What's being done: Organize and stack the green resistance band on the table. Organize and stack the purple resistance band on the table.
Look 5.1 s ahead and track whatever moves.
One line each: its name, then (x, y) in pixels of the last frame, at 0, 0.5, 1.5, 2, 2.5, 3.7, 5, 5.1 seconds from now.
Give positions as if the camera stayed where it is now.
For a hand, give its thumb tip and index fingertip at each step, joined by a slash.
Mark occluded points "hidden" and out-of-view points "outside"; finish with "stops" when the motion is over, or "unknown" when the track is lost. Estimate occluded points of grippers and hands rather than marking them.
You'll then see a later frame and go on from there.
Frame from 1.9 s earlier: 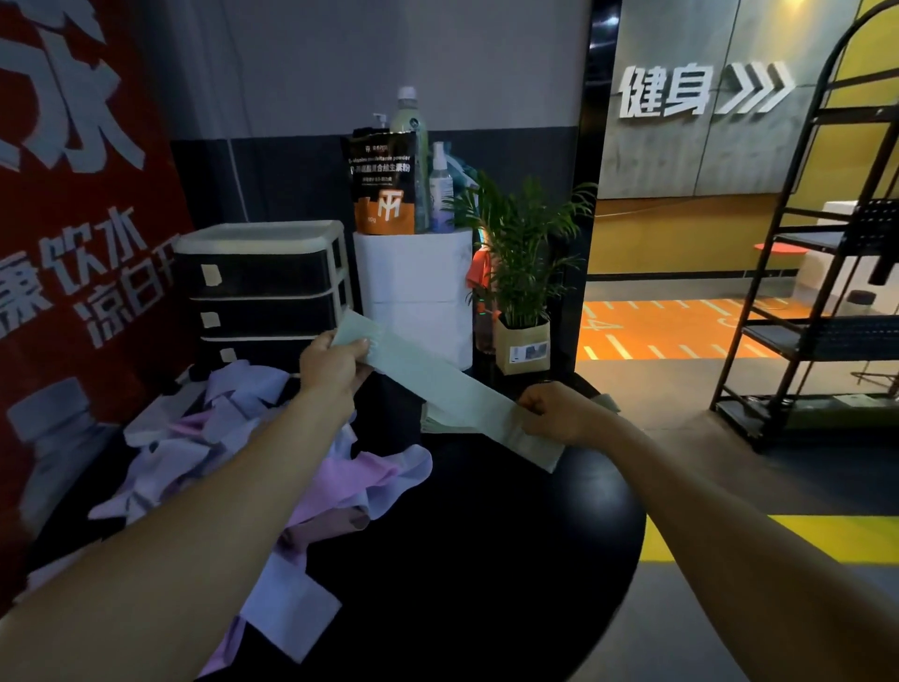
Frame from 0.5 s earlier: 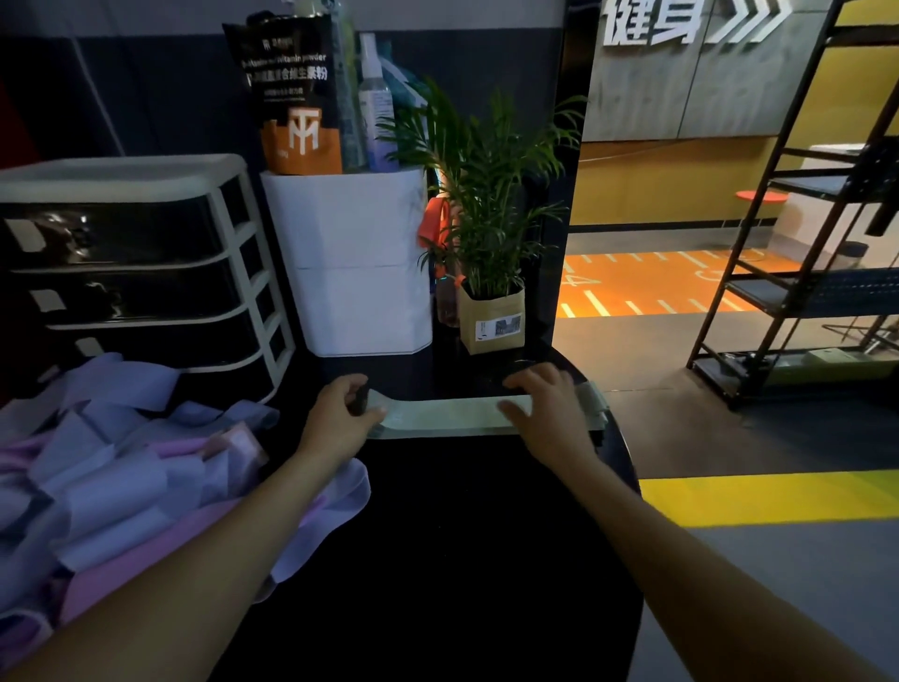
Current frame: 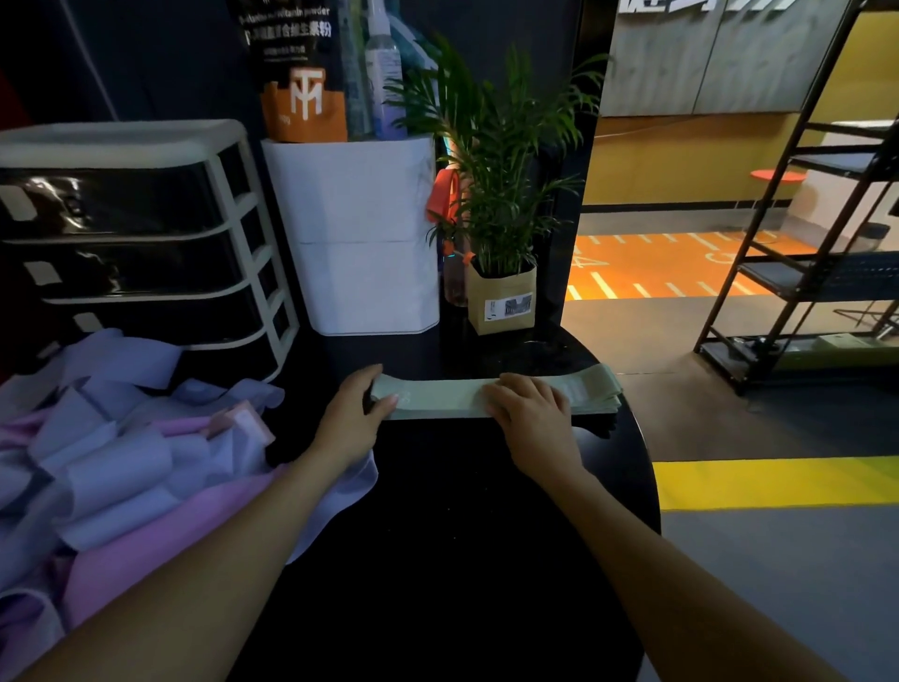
green resistance band: (480, 395) (477, 396) (464, 425) stops
pile of purple and pink resistance bands: (133, 471) (133, 471) (167, 522) (149, 524) (138, 499) (159, 518) (109, 501) (125, 537)
left hand: (392, 393)/(378, 360) (395, 399)/(380, 363) (44, 453)/(62, 411) outside outside (29, 581)/(71, 439) (19, 488)/(73, 486) (5, 537)/(36, 533)
right hand: (490, 401)/(482, 382) (492, 418)/(484, 382) (165, 460)/(182, 429) (108, 662)/(94, 514) (126, 433)/(104, 418) (120, 524)/(92, 425) outside outside

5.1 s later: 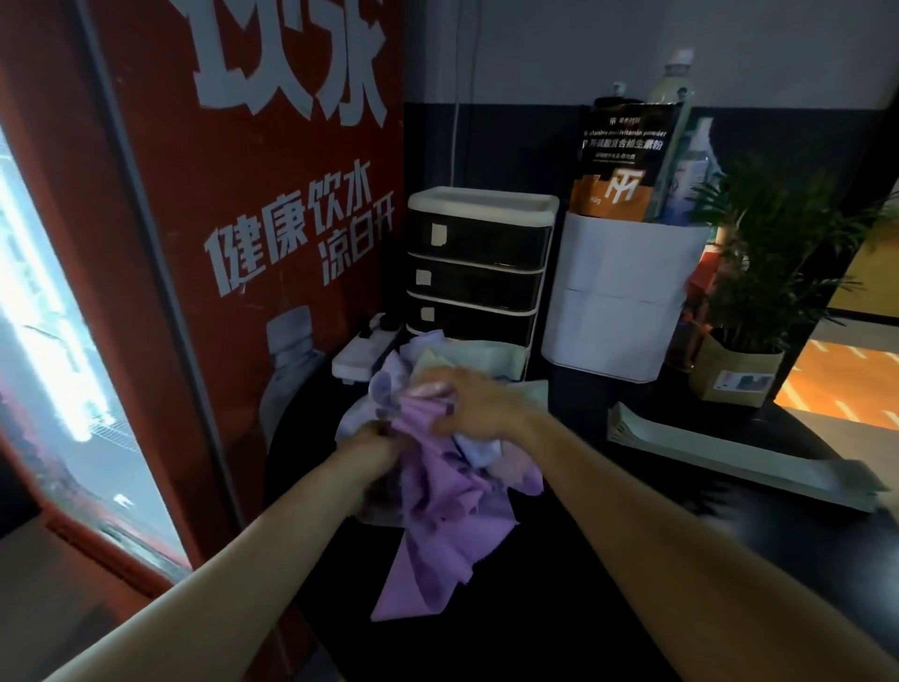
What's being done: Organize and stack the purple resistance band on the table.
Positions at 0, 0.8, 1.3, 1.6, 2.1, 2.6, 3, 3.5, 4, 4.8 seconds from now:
green resistance band: (464, 357) (464, 357) (528, 423) (533, 463) (530, 449) (573, 366) (667, 348) (727, 357) (748, 413) (803, 423)
left hand: (425, 432)/(419, 438) (425, 443)/(399, 407) (479, 422)/(476, 399) (450, 436)/(447, 427) (442, 417)/(433, 399) (588, 399)/(533, 344) (595, 387)/(599, 380) (592, 330)/(587, 326) (596, 348)/(600, 357) (730, 345)/(702, 362)
right hand: (429, 426)/(413, 379) (486, 476)/(481, 471) (512, 454)/(502, 449) (517, 444)/(507, 444) (544, 392)/(532, 397) (593, 294)/(574, 291) (712, 286)/(699, 280) (746, 370)/(738, 378) (766, 417)/(750, 417) (745, 309)/(749, 281)

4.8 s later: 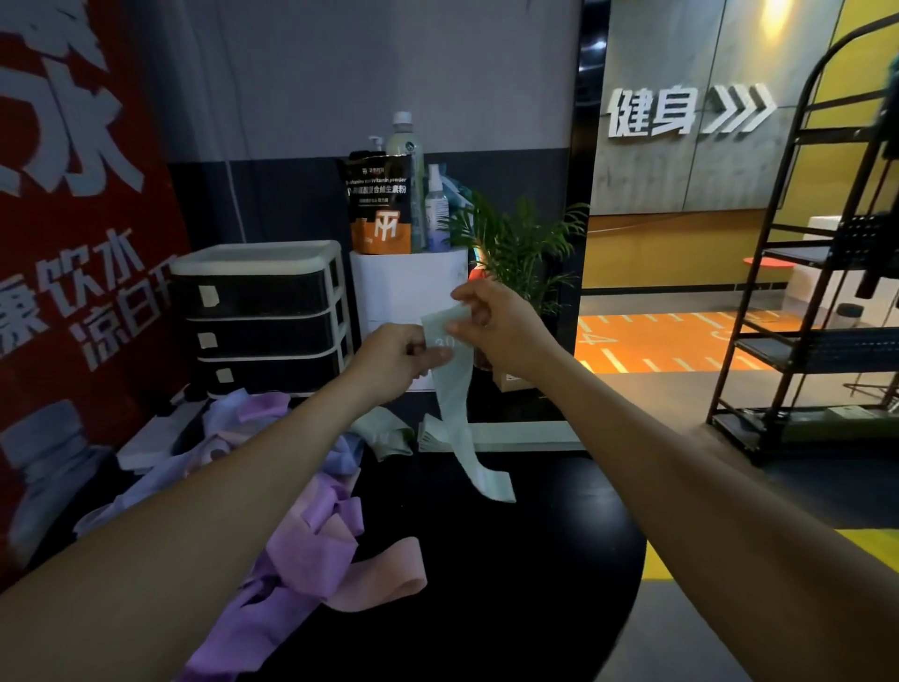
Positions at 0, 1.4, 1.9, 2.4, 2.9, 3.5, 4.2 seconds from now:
green resistance band: (454, 408) (521, 413) (515, 417) (503, 415) (495, 418) (492, 409) (497, 448)
green resistance band: (384, 432) (384, 432) (384, 432) (384, 432) (384, 432) (384, 426) (345, 381)
left hand: (449, 351)/(432, 370) (424, 403)/(425, 405) (430, 424)/(423, 414) (442, 458)/(436, 399) (441, 452)/(441, 414) (385, 454)/(383, 415) (368, 340)/(366, 340)
right hand: (448, 320)/(450, 297) (602, 402)/(605, 394) (604, 417)/(599, 406) (507, 451)/(500, 400) (508, 454)/(500, 418) (425, 425)/(426, 407) (394, 352)/(393, 336)

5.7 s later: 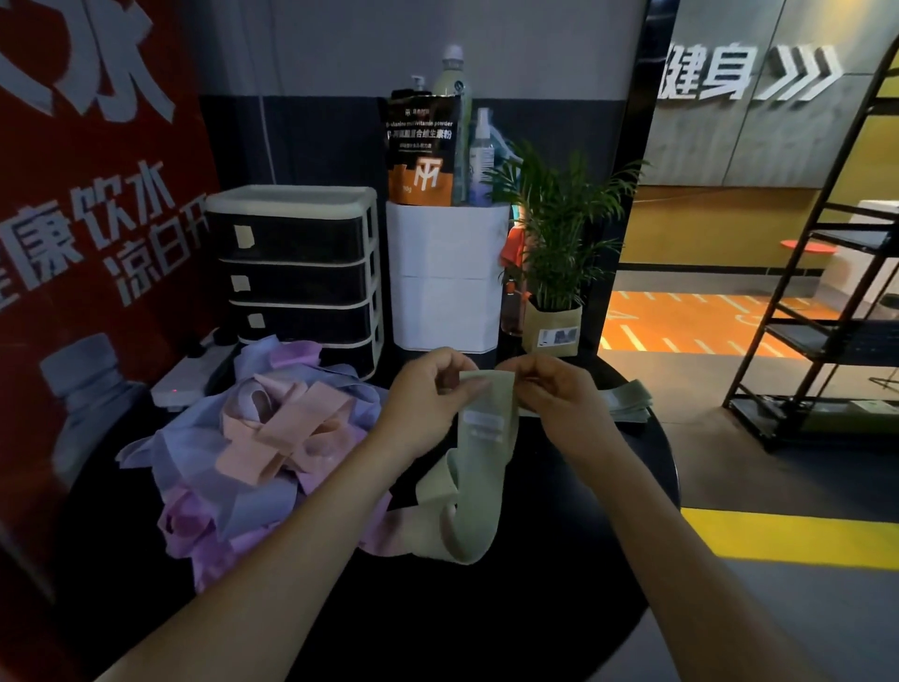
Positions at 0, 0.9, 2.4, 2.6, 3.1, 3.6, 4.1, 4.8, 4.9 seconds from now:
green resistance band: (478, 478) (523, 398) (533, 433) (533, 431) (536, 446) (551, 421) (546, 391) stops
left hand: (485, 380)/(481, 377) (463, 445)/(440, 455) (432, 442)/(444, 427) (432, 428)/(436, 411) (421, 422)/(431, 412) (444, 398)/(457, 388) (459, 368)/(455, 358) (485, 367)/(473, 344) (518, 388)/(512, 350)
right hand: (515, 384)/(495, 375) (604, 326)/(599, 331) (640, 407)/(638, 413) (640, 411)/(638, 419) (642, 426)/(645, 428) (655, 411)/(652, 415) (642, 375)/(642, 376) (610, 378)/(619, 359) (576, 399)/(581, 363)

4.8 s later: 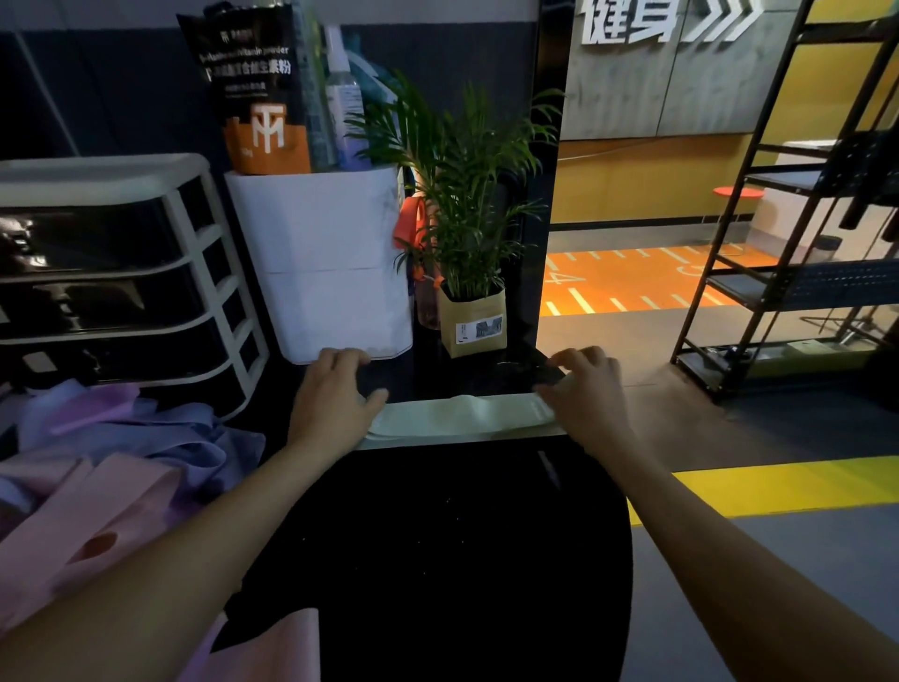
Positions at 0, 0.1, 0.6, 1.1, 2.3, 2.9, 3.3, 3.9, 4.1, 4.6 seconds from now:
pile of purple and pink resistance bands: (98, 499) (98, 499) (98, 499) (98, 499) (98, 499) (98, 499) (176, 553) (175, 533) (192, 516) (196, 522)
left hand: (380, 387)/(363, 357) (424, 410)/(415, 360) (428, 442)/(423, 397) (412, 450)/(410, 398) (373, 454)/(372, 377) (344, 426)/(336, 364) (109, 503)/(112, 439) outside outside outside
right hand: (540, 381)/(551, 355) (500, 415)/(504, 364) (484, 440)/(482, 390) (487, 443)/(483, 386) (419, 454)/(414, 382) (375, 441)/(377, 380) (190, 511)/(210, 445) outside (18, 479)/(42, 475) outside

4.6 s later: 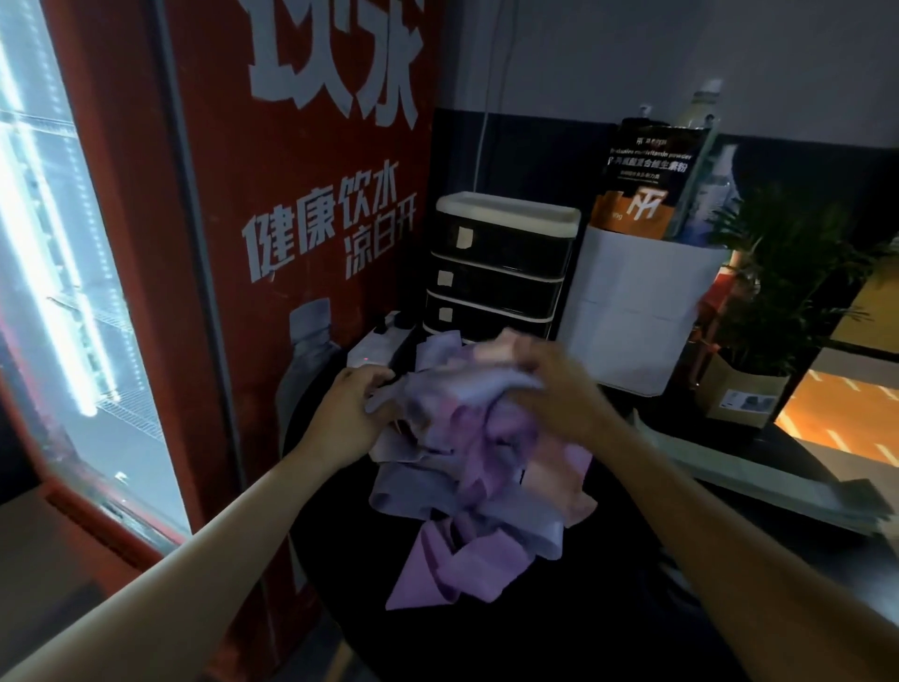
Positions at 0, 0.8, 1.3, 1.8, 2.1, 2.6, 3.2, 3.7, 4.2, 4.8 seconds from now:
pile of purple and pink resistance bands: (471, 457) (468, 471) (467, 432) (484, 466) (482, 469) (482, 442) (464, 451) (470, 457) (477, 467) (477, 467)
lavender resistance band: hidden hidden hidden hidden hidden hidden hidden (487, 405) (523, 305) (591, 218)
left hand: (406, 396)/(394, 374) (483, 402)/(452, 395) (473, 332)/(460, 319) (502, 435)/(496, 394) (513, 514)/(497, 452) (470, 470)/(488, 434) (402, 484)/(437, 416) (472, 417)/(468, 383) (500, 348)/(490, 309) (506, 248)/(510, 245)
right hand: (505, 387)/(500, 368) (510, 417)/(518, 389) (535, 381)/(543, 364) (580, 392)/(565, 366) (527, 475)/(513, 452) (524, 457)/(511, 443) (490, 483)/(479, 414) (525, 421)/(530, 406) (571, 283)/(555, 270) (657, 218)/(640, 194)

